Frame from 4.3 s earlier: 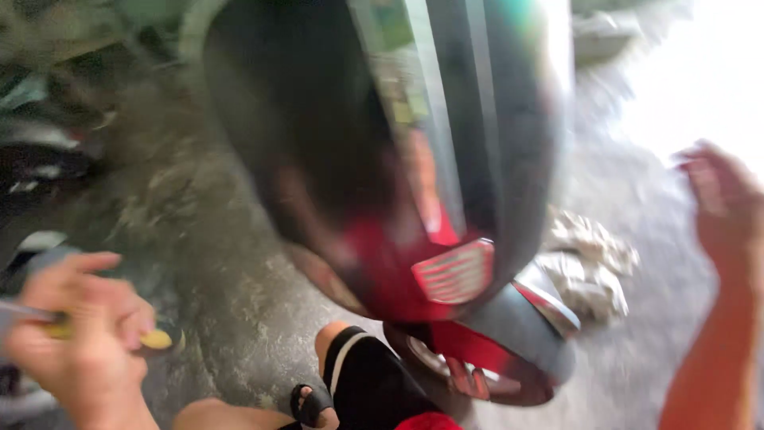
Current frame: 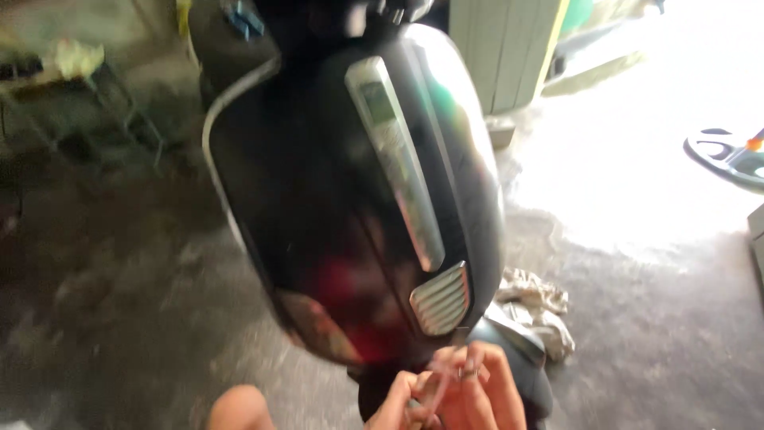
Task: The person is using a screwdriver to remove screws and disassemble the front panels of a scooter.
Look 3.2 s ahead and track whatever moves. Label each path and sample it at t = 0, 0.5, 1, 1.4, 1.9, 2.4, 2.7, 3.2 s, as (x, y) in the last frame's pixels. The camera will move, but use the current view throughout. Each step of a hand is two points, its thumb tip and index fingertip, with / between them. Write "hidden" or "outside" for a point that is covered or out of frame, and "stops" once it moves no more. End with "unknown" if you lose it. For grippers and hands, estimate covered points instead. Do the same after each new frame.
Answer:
yellow and black screwdriver: (432, 400) (377, 359) (242, 372) (222, 365) (237, 344) (264, 362) (266, 363) (260, 357)
small metal screw: hidden hidden (351, 224) (321, 221) (332, 208) (346, 218) (361, 219) (356, 216)
right hand: (475, 379)/(464, 370) (476, 278)/(461, 278) (367, 223)/(349, 225) (340, 222)/(312, 214) (339, 219)/(321, 211) (358, 231)/(336, 217) (375, 230)/(357, 220) (369, 227)/(346, 216)

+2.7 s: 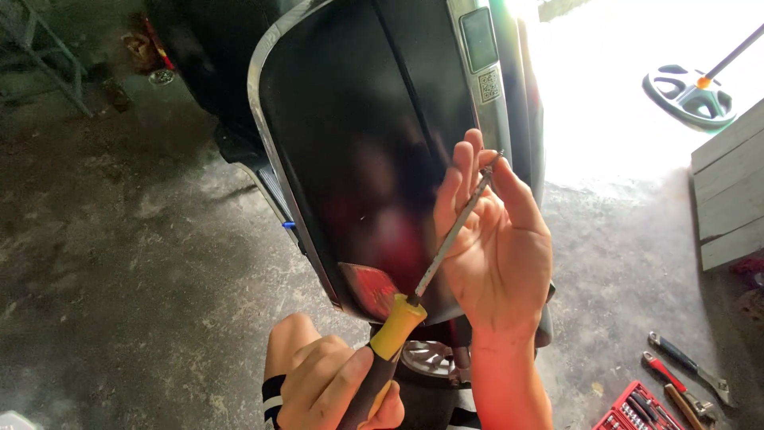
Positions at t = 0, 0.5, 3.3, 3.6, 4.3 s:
left hand: (391, 379)/(364, 348) (392, 371)/(361, 344) (526, 67)/(502, 28) outside outside

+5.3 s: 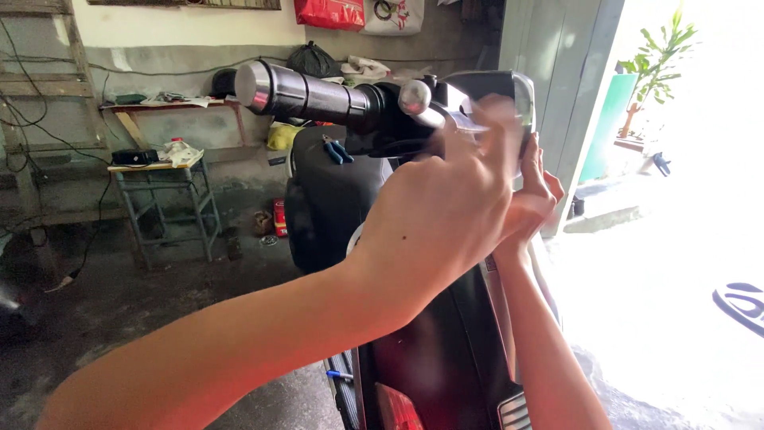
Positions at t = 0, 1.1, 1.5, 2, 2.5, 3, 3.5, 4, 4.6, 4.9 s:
yellow and black screwdriver: (475, 134) (500, 175) (507, 169) (505, 181) (503, 187) (494, 186) (500, 191) (506, 199) (490, 185) (511, 188)
left hand: (492, 175)/(500, 145) (494, 208)/(493, 178) (506, 194)/(491, 171) (493, 207)/(489, 183) (491, 221)/(511, 177) (521, 230)/(504, 179) (510, 213)/(477, 172) (532, 254)/(480, 220) (542, 200)/(472, 177) (474, 251)/(532, 243)
right hand: (496, 161)/(524, 130) (508, 164)/(551, 132) (507, 169)/(551, 138) (510, 173)/(550, 141) (507, 172)/(547, 141) (505, 169)/(550, 139) (502, 176)/(546, 145) (516, 174)/(566, 140) (487, 155)/(469, 173) (506, 116)/(489, 129)

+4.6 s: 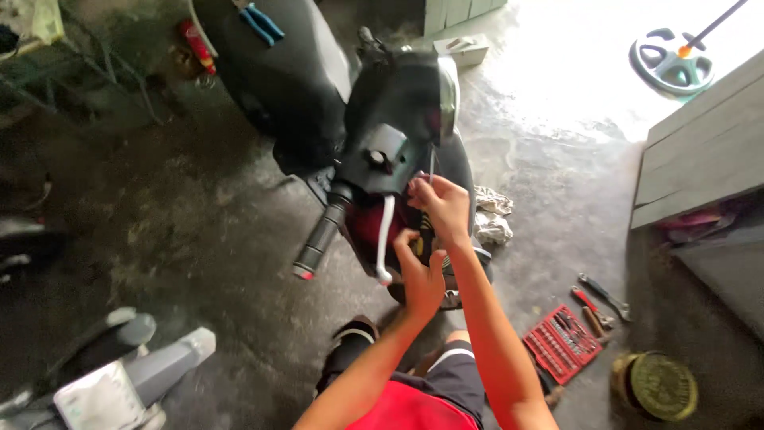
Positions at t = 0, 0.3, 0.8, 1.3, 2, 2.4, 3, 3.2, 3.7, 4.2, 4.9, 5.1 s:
yellow and black screwdriver: (426, 217) (436, 216) (445, 216) (445, 225) (435, 218) (441, 220) (443, 223) (441, 224) (441, 219) (407, 200) (322, 320) (274, 301)
left hand: (446, 250)/(419, 236) (420, 242)/(444, 243) (418, 253)/(450, 247) (421, 263)/(443, 255) (442, 267)/(418, 255) (423, 260)/(443, 256) (416, 246)/(444, 242) (429, 245)/(444, 245) (443, 240)/(440, 242) (402, 220)/(410, 220) (328, 337)/(328, 327) (279, 313)/(279, 305)
right hand: (424, 177)/(414, 181) (433, 171)/(424, 170) (445, 171)/(437, 174) (446, 174)/(435, 178) (439, 167)/(433, 174) (444, 164)/(436, 172) (488, 122)/(439, 150) (483, 124)/(471, 154) (483, 124)/(466, 150) (526, 294)/(500, 293) (426, 242)/(419, 241) (394, 187)/(386, 193)

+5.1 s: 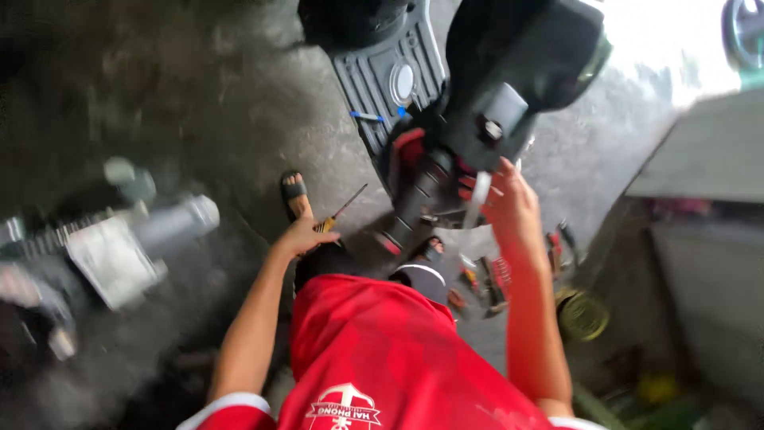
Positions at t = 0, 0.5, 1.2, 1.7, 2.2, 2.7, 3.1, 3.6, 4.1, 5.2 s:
yellow and black screwdriver: (330, 222) (258, 134) (272, 75) (260, 31) (306, 29) (361, 79) (357, 74) (364, 58) (374, 63) (359, 80)
scooter handlebar with headlight: (523, 84) (523, 84) (450, 140) (446, 116) (436, 50) hidden hidden hidden hidden hidden
small metal screw: hidden hidden hidden hidden hidden hidden hidden hidden (404, 91) (385, 103)
left hand: (338, 236)/(332, 224) (265, 146)/(265, 147) (271, 87)/(271, 88) (257, 41)/(257, 45) (304, 39)/(304, 40) (354, 88)/(362, 80) (351, 79)/(359, 71) (351, 62)/(366, 56) (365, 61)/(379, 57) (351, 77)/(366, 87)
right hand: (514, 167)/(495, 163) (471, 178)/(485, 182) (338, 187)/(347, 196) (347, 104)/(348, 113) (328, 73)/(337, 54) (440, 78)/(440, 80) (460, 79)/(461, 88) (427, 82)/(424, 78) (403, 94)/(404, 90) (383, 106)/(386, 102)

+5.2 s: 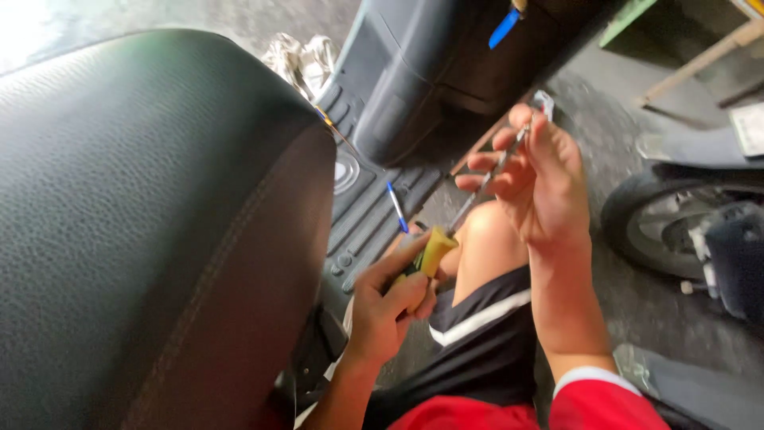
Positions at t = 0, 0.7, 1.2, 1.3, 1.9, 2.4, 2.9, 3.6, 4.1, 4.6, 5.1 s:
yellow and black screwdriver: (438, 245) (450, 95) outside outside outside outside outside outside outside outside outside
key with blue tag: (507, 23) (507, 23) hidden hidden hidden hidden hidden (382, 27) (283, 238) (251, 213) (251, 213)
small metal screw: (529, 122) outside hidden hidden hidden hidden hidden hidden hidden hidden hidden
left hand: (419, 277)/(428, 233) (446, 125)/(444, 108) (430, 25)/(424, 7) (431, 23)/(425, 5) outside outside (365, 2)/outside (398, 13)/(377, 47) (286, 225)/(264, 234) (399, 11)/(424, 3) (433, 26)/outside
right hand: (551, 116)/(521, 125) outside outside outside outside outside outside outside outside outside outside

